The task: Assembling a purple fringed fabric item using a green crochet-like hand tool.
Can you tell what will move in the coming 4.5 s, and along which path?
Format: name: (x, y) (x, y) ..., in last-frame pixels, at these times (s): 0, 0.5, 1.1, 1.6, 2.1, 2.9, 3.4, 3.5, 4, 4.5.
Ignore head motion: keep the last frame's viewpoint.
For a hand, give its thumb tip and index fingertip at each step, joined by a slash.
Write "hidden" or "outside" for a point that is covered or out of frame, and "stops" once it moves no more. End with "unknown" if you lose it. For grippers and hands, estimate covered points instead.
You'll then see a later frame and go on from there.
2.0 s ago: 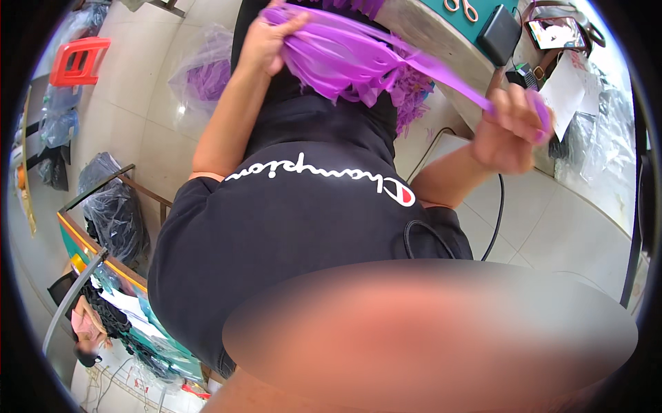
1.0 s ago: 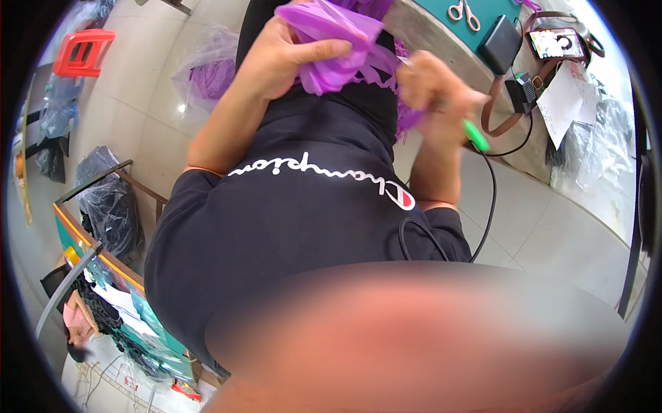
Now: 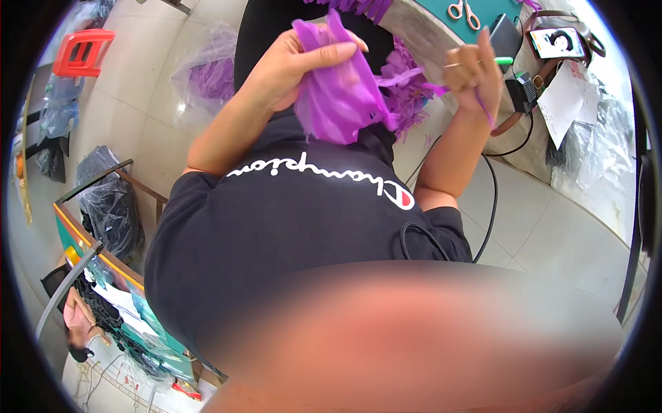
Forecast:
purple fringed fabric piece: (339, 91) (337, 84) (352, 90) (336, 45) (291, 30) (339, 50) (342, 74) (340, 72) (339, 75) (339, 79)
green-handled hook tool: (496, 61) (393, 121) (437, 92) hidden hidden (427, 98) (463, 100) (413, 127) (380, 118) (384, 124)
left hand: (349, 46)/(360, 46) (353, 37)/(355, 39) (366, 61)/(372, 29) (265, 4)/outside (254, 6)/outside (368, 52)/outside (347, 29)/(355, 24) (351, 32)/(353, 26) (354, 38)/(356, 29) (359, 35)/(357, 28)
right hand: (488, 35)/(483, 74) (355, 74)/(368, 82) (377, 60)/(408, 73) (594, 194)/(587, 189) (595, 232)/(572, 220) (401, 41)/(386, 77) (433, 57)/(424, 90) (376, 86)/(380, 92) (341, 67)/(357, 77) (341, 80)/(361, 85)

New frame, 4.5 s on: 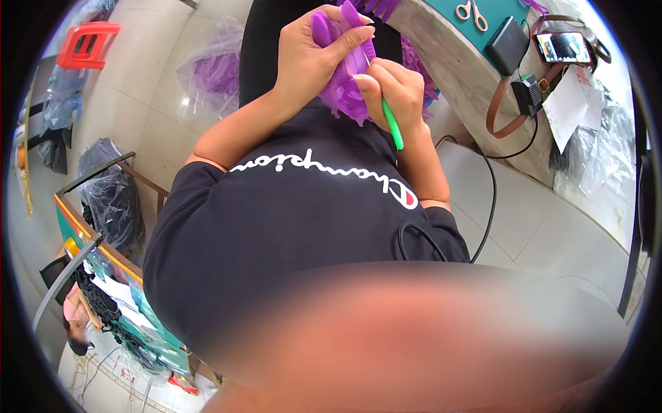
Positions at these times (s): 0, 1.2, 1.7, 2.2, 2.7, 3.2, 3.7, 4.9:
purple fringed fabric piece: (346, 74) (352, 76) (355, 76) (365, 75) (351, 72) (347, 68) (343, 73) (378, 79)
green-handled hook tool: (391, 121) (414, 90) (424, 83) (444, 123) (416, 123) (402, 131) (395, 105) (454, 111)
left hand: (368, 31)/(365, 23) (366, 29)/(363, 21) (369, 23)/(363, 16) (372, 52)/(375, 43) (355, 38)/(355, 38) (353, 28)/(347, 31) (352, 27)/(344, 29) (350, 41)/(353, 31)
right hand: (348, 76)/(369, 81) (377, 51)/(372, 61) (372, 52)/(373, 50) (458, 89)/(406, 78) (400, 81)/(381, 93) (384, 88)/(376, 96) (368, 67)/(369, 88) (432, 73)/(421, 81)

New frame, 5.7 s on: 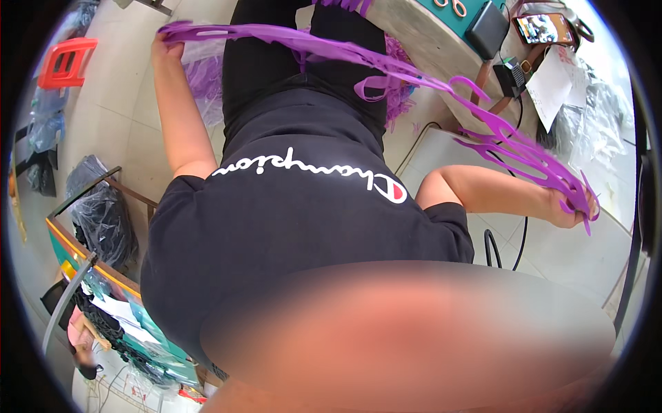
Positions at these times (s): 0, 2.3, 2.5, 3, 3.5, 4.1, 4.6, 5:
purple fringed fabric piece: (331, 50) (292, 39) (271, 33) outside (307, 24) (356, 53) (342, 47) (342, 48)
left hand: (167, 31)/(169, 23) outside/(323, 3) outside outside (301, 17)/outside (362, 57)/(377, 58) (355, 39)/(363, 32) (356, 47)/(362, 36)

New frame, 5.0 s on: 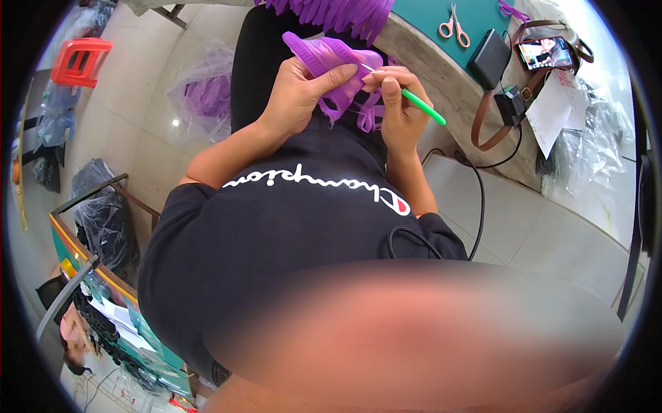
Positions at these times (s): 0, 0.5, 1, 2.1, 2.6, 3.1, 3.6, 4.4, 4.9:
purple fringed fabric piece: (336, 70) (364, 93) (342, 83) (351, 84) (353, 76) (339, 67) (331, 66) (355, 75) (339, 72)
green-handled hook tool: (419, 103) (497, 85) (428, 112) (414, 95) (446, 117) (478, 144) (412, 116) (446, 96) (420, 122)
left hand: (349, 69)/(355, 58) (346, 126)/(366, 116) (347, 68)/(346, 65) (348, 72)/(346, 61) (321, 51)/(327, 21) (326, 47)/(345, 44) (337, 74)/(345, 51) (343, 99)/(359, 76) (334, 59)/(337, 56)
right hand: (390, 80)/(378, 74) (478, 52)/(472, 48) (391, 77)/(393, 77) (378, 70)/(385, 79) (534, 147)/(534, 146) (488, 115)/(452, 107) (416, 80)/(366, 103) (447, 53)/(419, 73) (391, 88)/(384, 99)

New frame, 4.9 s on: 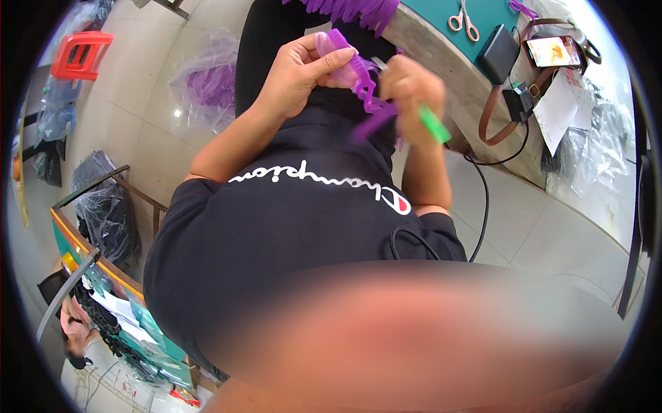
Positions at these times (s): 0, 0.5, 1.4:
green-handled hook tool: (431, 123) (386, 133) (455, 99)
right hand: (406, 87)/(396, 97) (352, 92)/(361, 99) (431, 56)/(414, 89)

